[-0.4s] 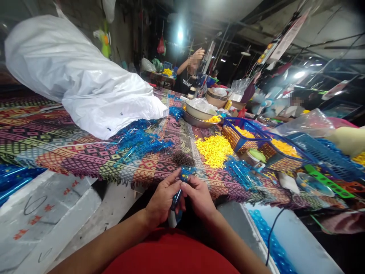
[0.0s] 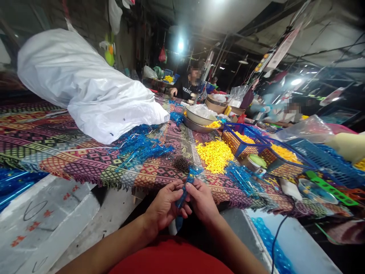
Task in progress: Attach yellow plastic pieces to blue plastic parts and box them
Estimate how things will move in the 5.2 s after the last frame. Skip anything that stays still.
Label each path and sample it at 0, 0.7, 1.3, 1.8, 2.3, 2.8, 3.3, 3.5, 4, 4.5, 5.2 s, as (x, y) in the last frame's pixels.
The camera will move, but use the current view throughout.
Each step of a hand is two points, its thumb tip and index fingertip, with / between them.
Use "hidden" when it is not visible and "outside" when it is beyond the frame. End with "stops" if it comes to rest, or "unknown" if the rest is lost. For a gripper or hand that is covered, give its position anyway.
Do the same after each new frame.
blue plastic part with yellow piece: (185, 192) (186, 185) (180, 179) (175, 172) (192, 192) (175, 200) (187, 188) (188, 191) (184, 175) (189, 189) (87, 162)
translucent blue plastic shell: (186, 192) (186, 185) (180, 179) (175, 172) (192, 192) (175, 200) (187, 188) (188, 191) (184, 175) (189, 189) (87, 162)
left hand: (185, 190)/(187, 185) (186, 196)/(184, 202) (184, 183)/(184, 183) (186, 178)/(183, 175) (195, 202)/(193, 199) (182, 207)/(185, 206) (183, 195)/(187, 189) (184, 201)/(189, 197) (177, 181)/(176, 169) (190, 195)/(193, 190) (87, 173)/(88, 163)
right hand: (187, 183)/(185, 183) (187, 176)/(189, 179) (179, 190)/(178, 192) (176, 194)/(173, 210) (184, 213)/(184, 178) (189, 200)/(185, 171) (191, 194)/(185, 181) (190, 197)/(185, 187) (199, 180)/(197, 172) (191, 195)/(186, 184) (195, 183)/(193, 175)

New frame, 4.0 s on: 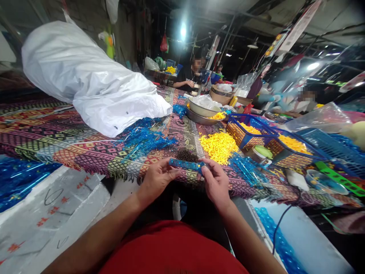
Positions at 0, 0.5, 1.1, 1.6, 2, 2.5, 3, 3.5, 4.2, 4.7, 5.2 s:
blue plastic part with yellow piece: (186, 165) (191, 177) (94, 154) hidden hidden hidden hidden hidden hidden hidden hidden
translucent blue plastic shell: (186, 165) (191, 177) (94, 154) hidden hidden hidden hidden hidden hidden hidden hidden
translucent blue plastic part: hidden hidden hidden hidden hidden hidden (160, 167) (179, 181) (179, 175) (170, 174) (170, 177)
small yellow plastic piece: hidden hidden hidden hidden hidden hidden hidden (185, 170) (180, 173) (172, 167) (172, 168)
left hand: (180, 170)/(179, 160) (192, 183)/(196, 178) (95, 163)/(95, 154) (37, 163)/(24, 170) (141, 149)/(138, 150) (135, 146)/(136, 144) (164, 160)/(166, 158) (183, 174)/(186, 177) (183, 177)/(184, 181) (173, 169)/(174, 173) (174, 171)/(174, 175)
right hand: (202, 169)/(200, 162) (192, 182)/(188, 172) (197, 172)/(195, 165) (201, 171)/(199, 167) (221, 169)/(219, 166) (216, 163)/(214, 164) (209, 160)/(207, 162) (191, 169)/(187, 172) (186, 178)/(180, 179) (200, 163)/(200, 166) (195, 162)/(195, 165)

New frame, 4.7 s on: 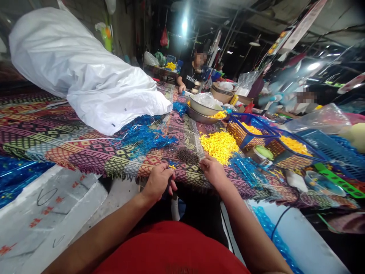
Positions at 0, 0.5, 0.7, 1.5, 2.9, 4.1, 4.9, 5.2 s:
translucent blue plastic part: (170, 175) (170, 178) (170, 179) (171, 179) (172, 180) (179, 176) stops
small yellow plastic piece: (172, 167) (172, 169) (172, 169) (173, 170) (175, 169) (181, 176) stops
left hand: (173, 170)/(174, 174) (174, 172)/(174, 176) (174, 172)/(174, 176) (174, 174)/(175, 177) (176, 172)/(177, 175) (181, 180)/(183, 183) (181, 182)/(181, 186) (181, 180)/(183, 184)
right hand: (200, 163)/(200, 166) (196, 162)/(195, 165) (196, 162)/(195, 165) (195, 165)/(193, 168) (186, 169)/(186, 170) (184, 174)/(184, 176) (188, 177)/(183, 176) (188, 175)/(182, 173)

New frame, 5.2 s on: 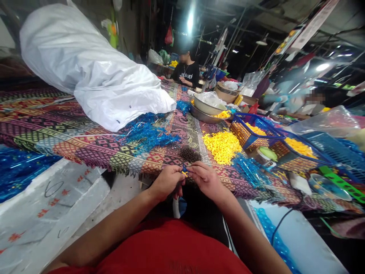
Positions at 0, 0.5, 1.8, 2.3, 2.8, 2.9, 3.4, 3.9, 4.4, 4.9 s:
translucent blue plastic part: (182, 174) (181, 178) (183, 179) (178, 167) (179, 169) (180, 170) (181, 170) (181, 173) stops
right hand: (192, 172)/(186, 170) (194, 171)/(190, 170) (191, 174)/(186, 173) (180, 174)/(177, 174) (182, 174)/(180, 178) (184, 174)/(181, 178) (186, 174)/(181, 174) (190, 171)/(184, 168) (192, 173)/(184, 172) (191, 175)/(184, 174)

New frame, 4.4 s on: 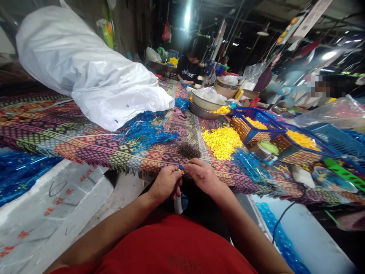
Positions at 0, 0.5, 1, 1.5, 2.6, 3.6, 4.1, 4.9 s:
translucent blue plastic part: (180, 170) (180, 170) (181, 172) (182, 173) (172, 178) (178, 182) (179, 177) (179, 181)
right hand: (189, 170)/(182, 169) (188, 171)/(182, 171) (189, 173)/(185, 174) (189, 173)/(185, 175) (187, 166)/(182, 165) (190, 170)/(189, 172) (186, 174)/(182, 172) (191, 171)/(188, 172)

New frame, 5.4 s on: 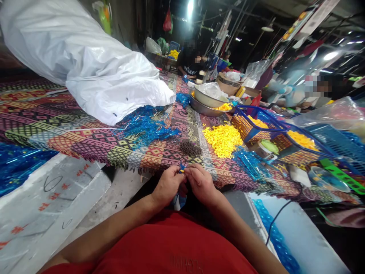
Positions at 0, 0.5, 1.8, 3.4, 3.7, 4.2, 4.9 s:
left hand: (186, 176)/(186, 177) (179, 167)/(179, 174) (179, 169)/(179, 175) (184, 177)/(183, 182) (183, 177)/(183, 181) stops
right hand: (189, 174)/(183, 175) (198, 160)/(195, 162) (186, 170)/(186, 169) (191, 174)/(185, 172) (191, 173)/(184, 172) (191, 173)/(185, 171) (198, 168)/(194, 166)

